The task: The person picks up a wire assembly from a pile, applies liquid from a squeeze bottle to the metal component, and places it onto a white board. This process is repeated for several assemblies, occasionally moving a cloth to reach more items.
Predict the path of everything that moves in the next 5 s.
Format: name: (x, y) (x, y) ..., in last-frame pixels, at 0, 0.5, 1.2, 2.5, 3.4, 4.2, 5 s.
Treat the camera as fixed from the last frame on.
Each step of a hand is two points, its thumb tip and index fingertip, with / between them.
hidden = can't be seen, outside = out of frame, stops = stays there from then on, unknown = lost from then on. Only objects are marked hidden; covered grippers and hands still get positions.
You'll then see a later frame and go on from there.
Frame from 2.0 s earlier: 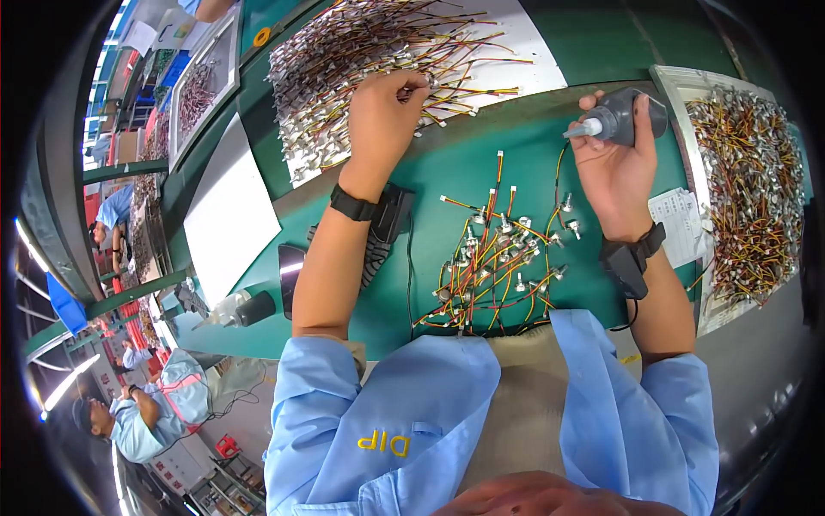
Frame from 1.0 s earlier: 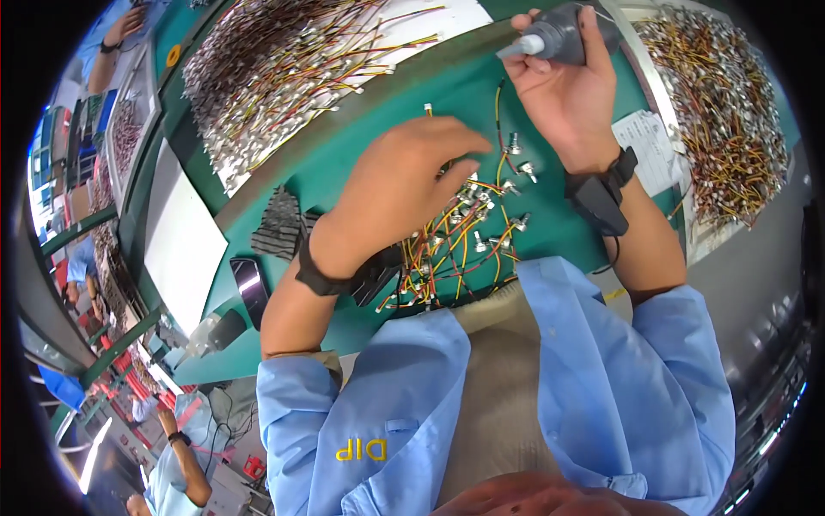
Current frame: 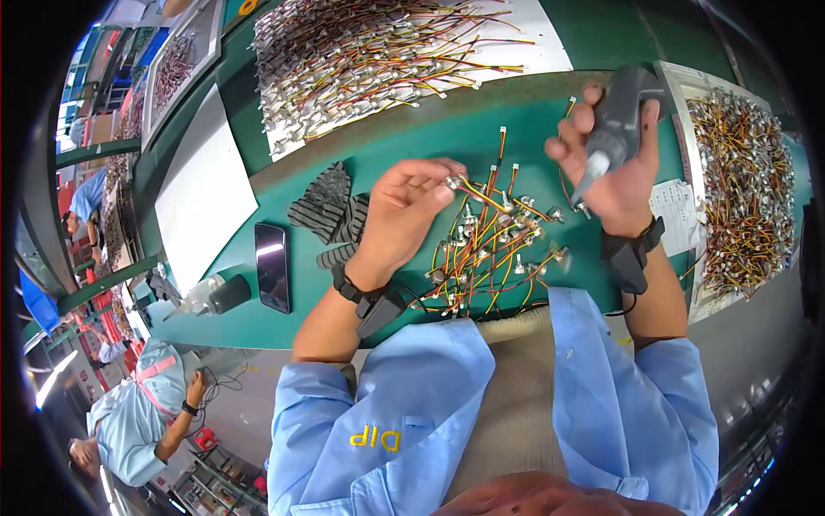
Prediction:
dark gray squeeze bottle: (619, 121) (564, 157) (572, 158) (576, 162) hidden (622, 123) (640, 105)
wire assembly with metal component: (490, 203) (469, 205) (473, 220) (474, 220) (473, 222) (455, 207) (447, 78)
left hand: (442, 195)/(444, 164) (445, 189)/(452, 161) (454, 199)/(465, 167) (454, 202)/(461, 170) (453, 202)/(461, 171) (423, 188)/(426, 160) (432, 86)/(425, 81)
right hand: (655, 101)/(594, 97) (601, 140)/(527, 141) (583, 166)/(549, 129) (581, 170)/(552, 133) unknown

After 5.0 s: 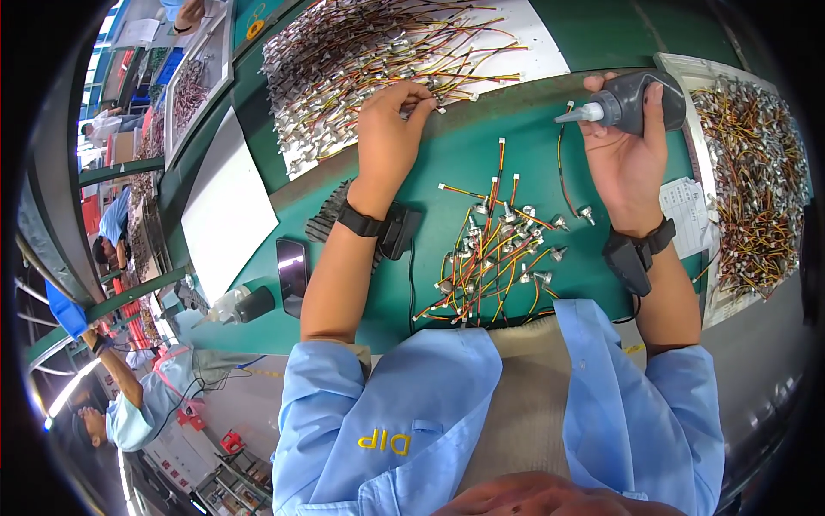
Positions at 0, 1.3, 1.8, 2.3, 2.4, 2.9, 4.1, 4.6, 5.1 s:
dark gray squeeze bottle: (633, 103) (637, 92) (654, 95) (563, 160) (556, 155) (571, 157) (572, 161) stops
wire assembly with metal component: (561, 168) (555, 147) (529, 209) (493, 222) (500, 223) (495, 227) hidden (496, 233) (496, 233)
left hand: (430, 102)/(422, 98) (571, 233)/(585, 221) (462, 201)/(482, 176) (462, 213)/(479, 198) (468, 215)/(484, 197) (465, 210)/(478, 191) unknown
right hand: (659, 89)/(615, 73) (668, 86)/(622, 68) (680, 88)/(638, 67) (604, 130)/(523, 149) (597, 133)/(521, 156) (614, 148)/(533, 144) (592, 168)/(546, 132) stops

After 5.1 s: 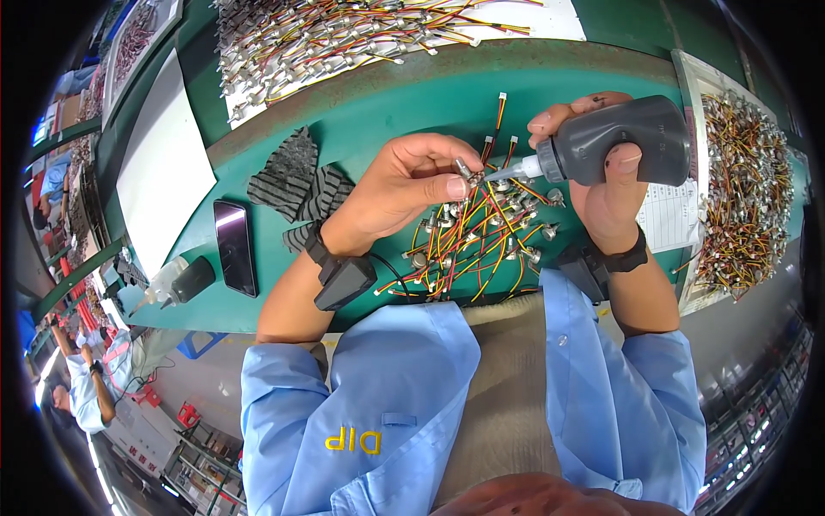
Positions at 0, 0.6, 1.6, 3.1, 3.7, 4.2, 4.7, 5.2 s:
dark gray squeeze bottle: (611, 143) (616, 146) (684, 100) (660, 88) stops
wire assembly with metal component: (494, 205) hidden outside outside outside hidden hidden hidden
small pile of wire assemblies: (480, 232) (480, 232) (480, 232) (480, 232) (480, 232) (480, 232) (485, 225) (502, 170)
right hand: (637, 163)/(578, 99) (637, 166)/(586, 102) (707, 98)/(672, 71) (683, 84)/(644, 63) (683, 85)/(643, 64) (680, 78)/(640, 56) (686, 79)/(651, 65) (681, 80)/(643, 64)

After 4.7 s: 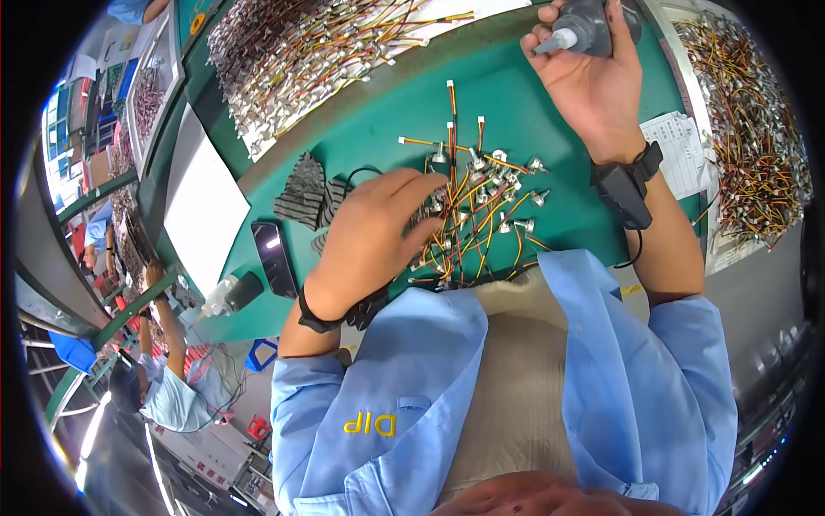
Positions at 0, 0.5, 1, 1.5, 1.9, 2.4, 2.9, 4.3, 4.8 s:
dark gray squeeze bottle: (594, 26) (590, 28) (591, 27) (602, 24) (596, 33) (599, 20) (561, 52) (523, 105) (502, 110)
wire assembly with metal component: (540, 244) (540, 244) (557, 236) (555, 153) (560, 155) (560, 155) (560, 155) hidden hidden
wire assembly with metal component: hidden (507, 279) (507, 279) (507, 279) (496, 279) (368, 305) (296, 280) (483, 204) (469, 196)
small pile of wire assemblies: (474, 206) (483, 152) (473, 161) stops
left hand: (439, 242)/(448, 203) (478, 245)/(497, 198) (513, 237)/(534, 228) (453, 226)/(470, 206) (429, 295)/(445, 285) (352, 281)/(367, 259) (290, 288)/(316, 274) (419, 189)/(433, 166) (411, 182)/(426, 159)
right hand: (621, 5)/(570, 6) (614, 8)/(562, 8) (623, 1)/(581, 2) (627, 5)/(593, 4) outside/(580, 1) (632, 2)/outside (594, 19)/(523, 34) (598, 97)/(478, 74) (546, 112)/(469, 92)

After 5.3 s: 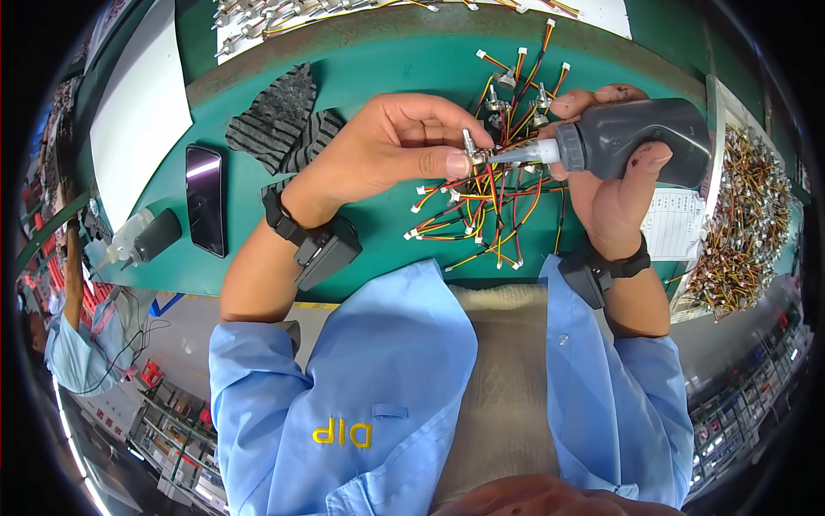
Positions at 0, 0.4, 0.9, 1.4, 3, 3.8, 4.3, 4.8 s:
dark gray squeeze bottle: (629, 141) (630, 148) (633, 151) (638, 158) (641, 184) (664, 164) (708, 124) (690, 110)
wire assembly with metal component: (495, 191) (494, 190) (494, 190) (495, 190) (497, 191) (486, 175) outside hidden
left hand: (467, 161)/(485, 142) (465, 162)/(483, 143) (466, 164)/(483, 143) (464, 165)/(484, 141) (460, 170)/(474, 140) (451, 158)/(461, 130) outside unknown
right hand: (676, 163)/(601, 84) (674, 173)/(605, 89) (675, 177)/(610, 90) (663, 184)/(616, 93) (655, 229)/(621, 118) (710, 217)/(637, 121) (734, 135)/(699, 85) (713, 116)/(675, 78)

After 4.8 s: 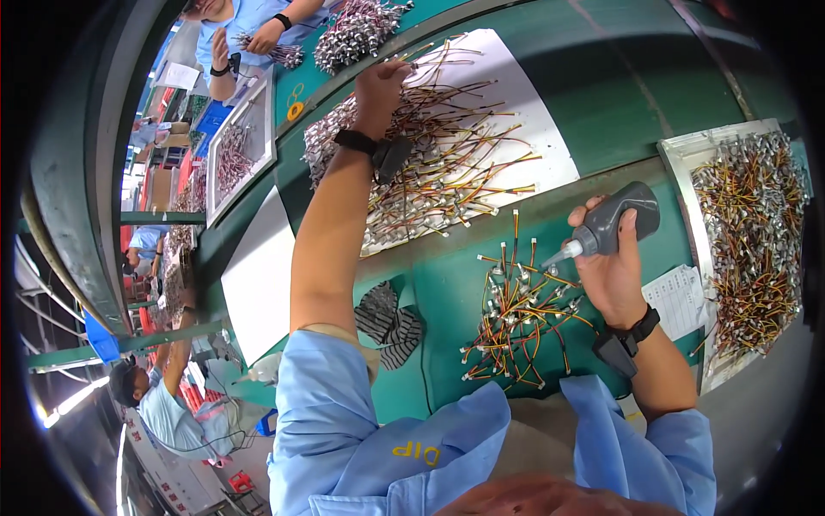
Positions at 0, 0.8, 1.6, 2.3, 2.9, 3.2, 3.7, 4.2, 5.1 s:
dark gray squeeze bottle: (615, 221) (613, 220) (602, 227) (573, 264) (545, 288) (543, 304) (534, 301) (574, 263) (575, 233)
gray striped cloth: (389, 322) (389, 322) (389, 322) (468, 295) (479, 302) (477, 313) (469, 353) (429, 301) (404, 307)
left hand: (404, 70)/(406, 69) (413, 76)/(407, 71) (315, 362)/(313, 340) (441, 285)/(439, 286) (449, 301)/(461, 280) (464, 314)/(467, 291) (454, 339)/(456, 332) (409, 297)/(405, 283) (493, 278)/(492, 262)
right hand: (636, 208)/(596, 204) (630, 208)/(590, 205) (623, 210)/(579, 207) (594, 258)/(549, 236) (547, 309)/(530, 253) (540, 326)/(528, 266) (543, 316)/(511, 278) (610, 263)/(558, 234) (595, 217)/(552, 217)

